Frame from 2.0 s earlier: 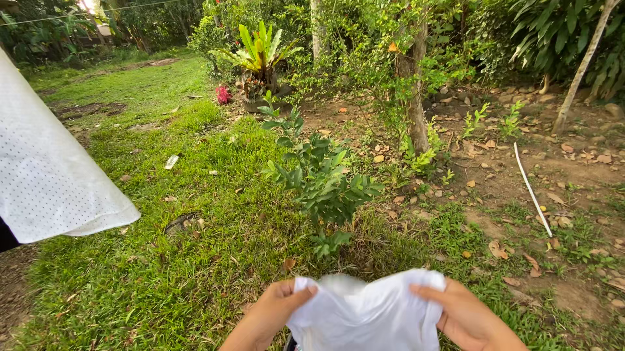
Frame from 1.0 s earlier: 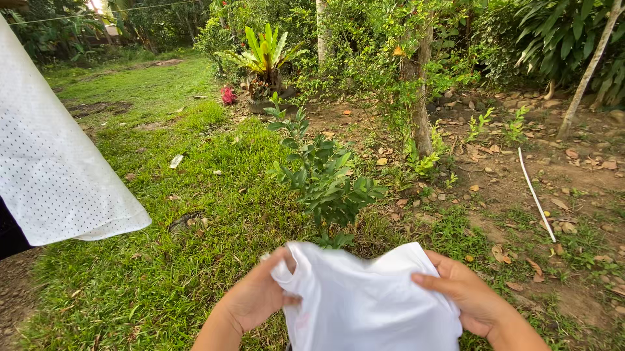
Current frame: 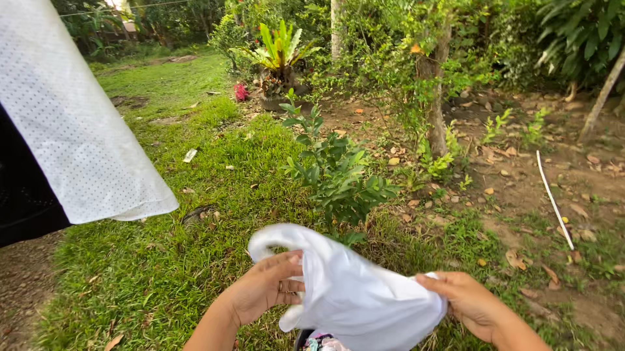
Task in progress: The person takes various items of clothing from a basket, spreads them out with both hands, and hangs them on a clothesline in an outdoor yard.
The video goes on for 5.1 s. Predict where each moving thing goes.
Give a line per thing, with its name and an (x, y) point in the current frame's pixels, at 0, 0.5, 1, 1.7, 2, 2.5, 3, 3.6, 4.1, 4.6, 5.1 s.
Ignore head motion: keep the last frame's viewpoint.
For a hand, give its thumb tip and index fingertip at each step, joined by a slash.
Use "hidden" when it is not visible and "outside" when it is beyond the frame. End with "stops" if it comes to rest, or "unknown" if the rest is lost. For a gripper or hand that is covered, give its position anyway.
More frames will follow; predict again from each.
white tank top: (356, 292) (358, 297) (358, 290) (321, 287) (346, 285) (377, 275) (340, 258) (332, 275) (335, 261) (329, 214) (310, 191)
left hand: (295, 262)/(306, 255) (258, 223)/(290, 227) (271, 237)/(277, 220) (343, 250)/(334, 241) (327, 272)/(307, 257) (305, 249)/(315, 256) (283, 195)/(293, 192) (276, 201)/(283, 190) (275, 180)/(288, 179) (279, 163)/(302, 154) (247, 146)/(247, 113)
right hand: (422, 273)/(416, 286) (427, 278)/(405, 266) (458, 271)/(450, 262) (352, 228)/(334, 238) (340, 219)/(330, 221) (389, 188)/(375, 198) (409, 193)/(408, 200) (379, 242)/(384, 242) (401, 215)/(382, 207) (363, 213)/(376, 159) (382, 160)/(376, 139)

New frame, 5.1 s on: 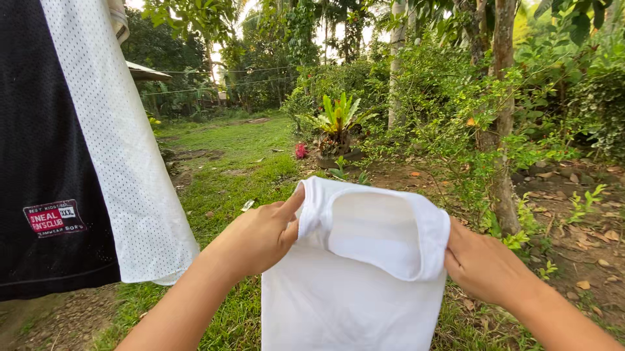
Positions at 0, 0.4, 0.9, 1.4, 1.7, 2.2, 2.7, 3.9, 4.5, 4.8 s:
white tank top: (356, 273) (353, 252) (336, 242) (345, 190) (320, 156) (281, 52) outside (280, 46) (253, 74) (249, 68)
left hand: (295, 224)/(298, 189) (278, 238)/(289, 187) (252, 194)/(260, 154) (225, 122)/(223, 117) (182, 60)/(178, 64) outside outside (149, 12)/(144, 24) outside/(118, 7) outside/(116, 9)
right hand: (439, 242)/(432, 216) (441, 211)/(436, 188) (414, 178)/(422, 172) (426, 106)/(419, 108) (394, 56)/(384, 67) outside outside outside (340, 9)/(357, 18) outside/(354, 7)

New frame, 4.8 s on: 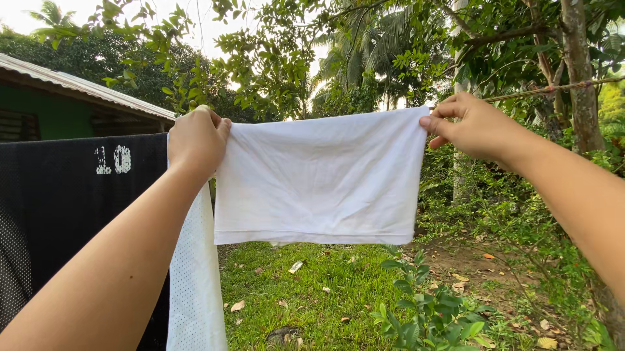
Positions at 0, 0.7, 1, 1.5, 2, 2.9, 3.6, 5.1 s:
white tank top: (320, 178) (313, 175) (326, 178) (318, 181) (328, 150) hidden hidden hidden
left hand: (228, 123)/(218, 128) (205, 117)/(192, 115) (225, 125)/(206, 121) (207, 126)/(214, 132) (248, 150)/(246, 150) outside outside outside
right hand: (422, 121)/(425, 128) (424, 105)/(426, 106) (410, 106)/(409, 104) (417, 106)/(414, 108) (401, 114)/(415, 74) outside outside outside

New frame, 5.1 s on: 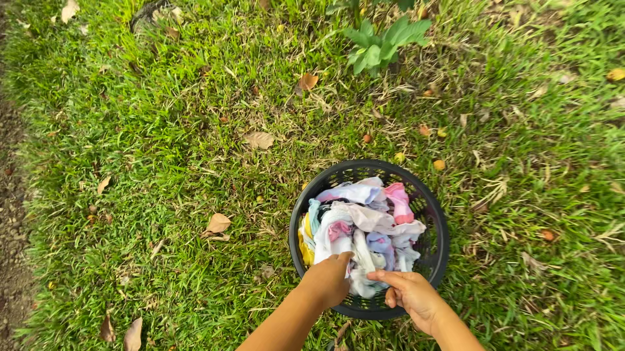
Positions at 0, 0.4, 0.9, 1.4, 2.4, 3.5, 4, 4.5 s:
white shorts with purple flowers: (363, 265) (385, 269) (436, 285) (443, 287) (531, 137) (569, 130) outside hidden
left hand: (344, 283)/(348, 254) (360, 275)/(355, 221) (400, 279)/(394, 211) (414, 245)/(408, 226) outside/(477, 65) outside/(431, 8) unknown
right hand: (381, 275)/(369, 279) (407, 260)/(397, 278) (455, 236)/(459, 274) (551, 150)/(513, 178) outside outside unknown

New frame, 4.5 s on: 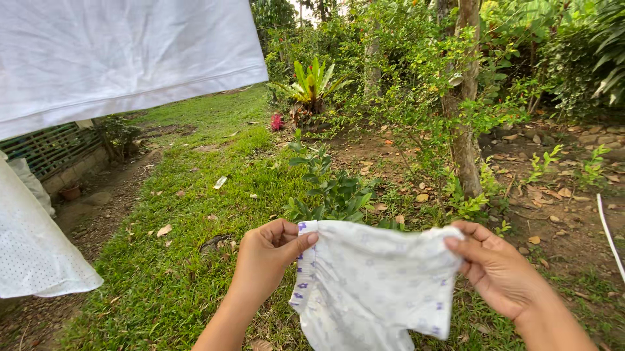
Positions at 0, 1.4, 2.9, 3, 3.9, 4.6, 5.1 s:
white shorts with purple flowers: (373, 283) (323, 222) outside outside (339, 2) outside outside
left hand: (312, 237)/(308, 238) (315, 179)/(318, 119) outside outside outside outside outside
right hand: (458, 236)/(455, 225) (376, 233)/(368, 224) outside outside outside outside outside

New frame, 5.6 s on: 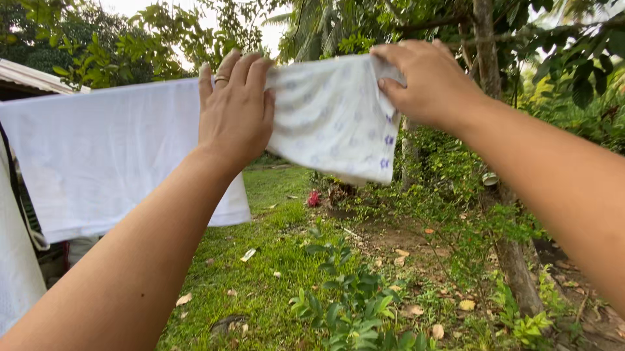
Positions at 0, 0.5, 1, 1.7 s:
white shorts with purple flowers: (330, 117) (320, 132) hidden hidden
left hand: (268, 90)/(268, 76) (291, 241)/(300, 210) outside outside
right hand: (383, 84)/(378, 62) (346, 240)/(346, 202) outside outside

